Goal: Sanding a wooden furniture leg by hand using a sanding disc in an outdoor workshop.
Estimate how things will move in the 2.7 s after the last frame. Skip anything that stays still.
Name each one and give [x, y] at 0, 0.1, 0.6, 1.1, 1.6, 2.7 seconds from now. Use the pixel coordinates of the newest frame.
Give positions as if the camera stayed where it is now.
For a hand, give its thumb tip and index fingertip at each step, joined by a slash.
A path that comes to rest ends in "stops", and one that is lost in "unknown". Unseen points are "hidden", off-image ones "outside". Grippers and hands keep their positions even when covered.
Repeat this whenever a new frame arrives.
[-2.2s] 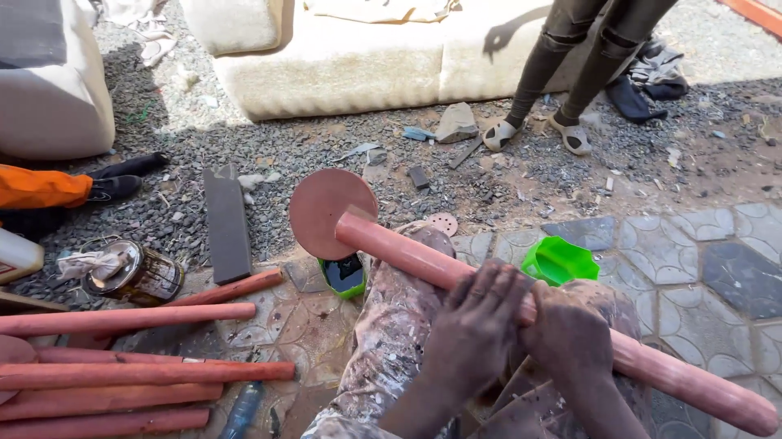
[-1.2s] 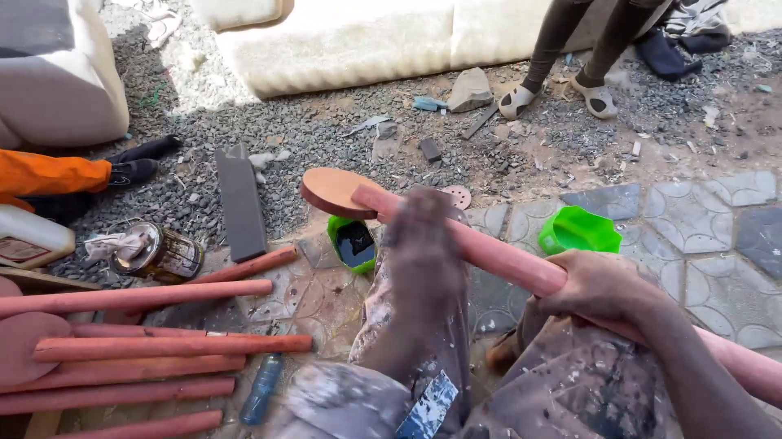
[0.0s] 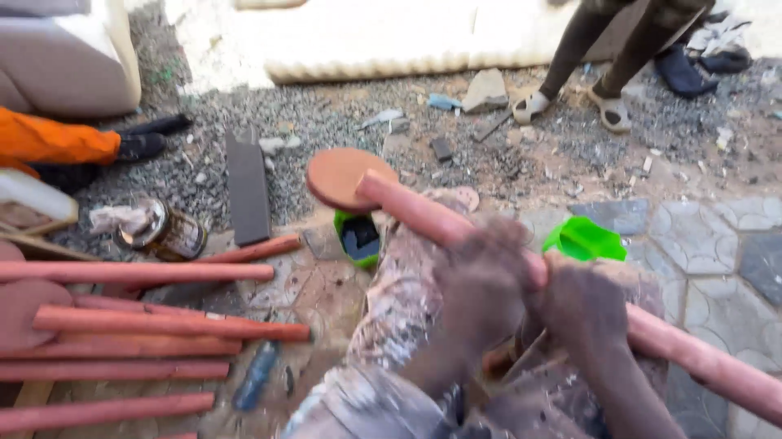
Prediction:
red wooden leg with round disc end: [501, 254] [494, 262] [498, 260] [498, 247] [491, 267] [492, 251]
left hand: [512, 264]/[510, 222] [504, 268]/[508, 231] [428, 219]/[425, 182] [469, 243]/[473, 196] [422, 223]/[431, 181] [502, 244]/[495, 209]
right hand: [550, 283]/[560, 284] [550, 281]/[562, 285] [545, 283]/[560, 278] [540, 268]/[554, 269] [522, 319]/[519, 304] [534, 279]/[552, 284]

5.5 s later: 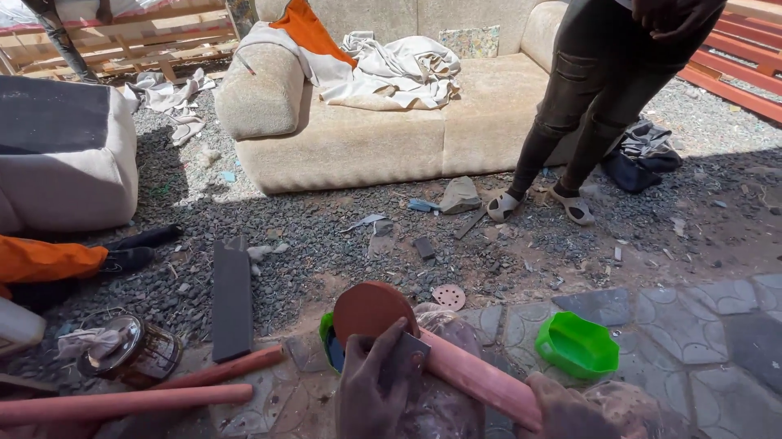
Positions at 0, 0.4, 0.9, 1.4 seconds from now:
red wooden leg with round disc end: [499, 389] [496, 382] [488, 372] [462, 347]
folded gray sandpaper piece: [407, 359] [395, 333] [403, 331] [429, 341]
left hand: [418, 363]/[406, 323] [409, 323]/[402, 324] [417, 329]/[410, 308] [410, 320]/[404, 320]
right hand: [522, 423]/[527, 386] [506, 404]/[515, 393] [500, 408]/[508, 395] [484, 357]/[487, 343]

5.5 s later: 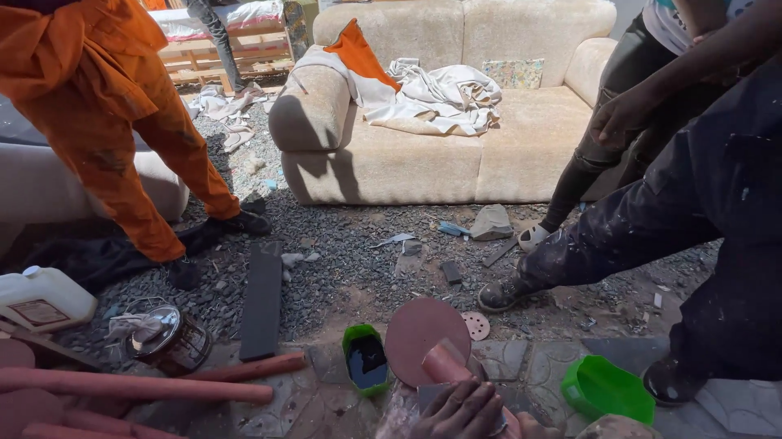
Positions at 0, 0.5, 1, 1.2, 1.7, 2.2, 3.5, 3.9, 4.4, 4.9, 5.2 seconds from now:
red wooden leg with round disc end: [489, 409] [513, 436] [497, 429] [498, 423] [516, 429] [531, 431] [561, 423] [532, 423] [526, 412] [525, 407] [518, 397]
folded gray sandpaper piece: [446, 400] [444, 415] [425, 400] [415, 388] [441, 392] [455, 402] [481, 354] [470, 341] [449, 341] [463, 348] [440, 329]
left hand: [491, 405]/[492, 391] [478, 416]/[480, 383] [459, 418]/[465, 383] [448, 412]/[456, 372] [473, 407]/[475, 371] [482, 418]/[491, 378] [490, 359]/[477, 335] [473, 343]/[472, 314] [461, 335]/[456, 332] [463, 351]/[466, 345] [453, 345]/[448, 342]

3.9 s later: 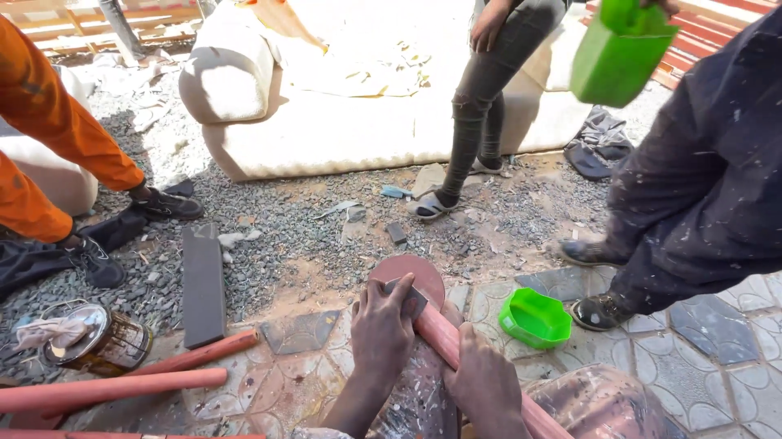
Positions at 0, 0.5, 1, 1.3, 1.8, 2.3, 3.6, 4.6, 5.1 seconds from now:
red wooden leg with round disc end: [470, 366] [464, 357] [463, 353] [457, 344] [456, 362] [450, 379] [460, 378] [436, 368] [450, 212]
folded gray sandpaper piece: [408, 299] [388, 302] [402, 307] [379, 292] [388, 317] [395, 340] [398, 326] [405, 308] [368, 112]
left hand: [411, 300]/[409, 273] [398, 294]/[393, 292] [402, 310]/[405, 304] [392, 305]/[388, 303] [394, 302]/[392, 304] [395, 322]/[395, 320] [404, 315]/[400, 315] [406, 334]/[399, 297] [380, 168]/[369, 107]
right hand: [449, 367]/[468, 340] [451, 349]/[456, 338] [456, 349]/[457, 334] [453, 351]/[459, 336] [449, 351]/[453, 333] [451, 337]/[452, 330] [443, 368]/[448, 335] [422, 377]/[437, 361] [401, 213]/[425, 189]

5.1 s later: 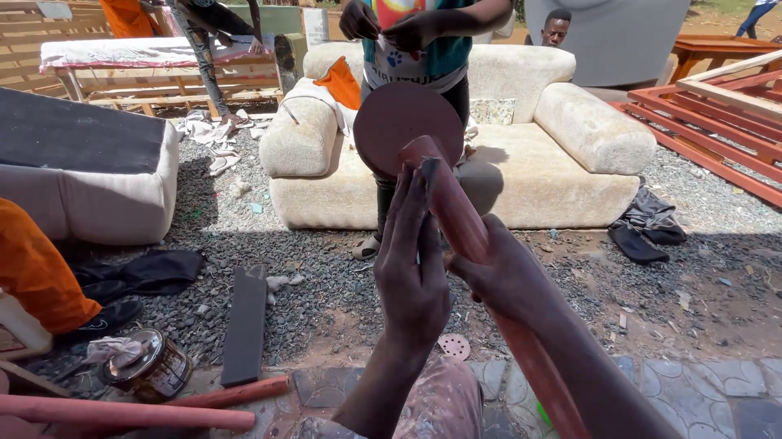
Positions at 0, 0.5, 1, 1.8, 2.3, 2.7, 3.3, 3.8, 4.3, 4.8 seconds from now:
red wooden leg with round disc end: [486, 268] [468, 419] outside outside outside outside outside [502, 437] outside outside
folded gray sandpaper piece: [429, 183] [451, 332] [449, 343] [433, 327] [442, 358] [415, 324] [445, 347] [453, 374] [427, 357] [445, 366]
left hand: [434, 227]/[431, 179] [466, 361]/[460, 318] [471, 377]/[443, 322] [443, 346]/[431, 312] [453, 375]/[434, 332] [418, 350]/[417, 317] [462, 377]/[445, 327] [471, 419]/[468, 370] [446, 389]/[447, 348] [463, 404]/[459, 357]
right hand: [439, 264]/[460, 245] [453, 408]/[458, 381] outside/[466, 416] outside/[470, 416] outside/[462, 419] outside/[471, 417] outside/[464, 418] outside/[490, 423] outside outside

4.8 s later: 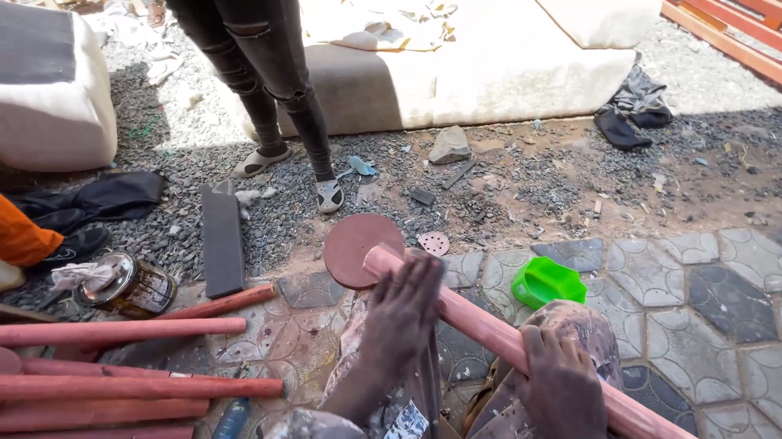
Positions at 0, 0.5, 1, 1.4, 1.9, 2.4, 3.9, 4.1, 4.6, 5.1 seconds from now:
red wooden leg with round disc end: [495, 334] [455, 311] [451, 310] [473, 330] [468, 336] [426, 300] [434, 299] [438, 309] [458, 303] [481, 308]
folded gray sandpaper piece: [424, 268] [406, 268] [360, 250] [397, 270] [530, 340] [530, 320] [400, 280] [434, 307] [347, 259] [393, 273]
left hand: [442, 301]/[438, 260] [422, 315]/[416, 262] [367, 294]/[377, 248] [406, 306]/[406, 263] [505, 382]/[530, 344] [515, 370]/[534, 317] [404, 301]/[396, 255] [422, 316]/[417, 271] [357, 283]/[353, 244] [388, 286]/[393, 285]
right hand: [514, 376]/[531, 337] [463, 322]/[472, 308] [469, 334]/[487, 325] [529, 372]/[540, 343] outside [595, 378]/[596, 349] [517, 337]/[518, 310] [460, 331]/[464, 303] [488, 316]/[491, 295] [521, 347]/[540, 309]

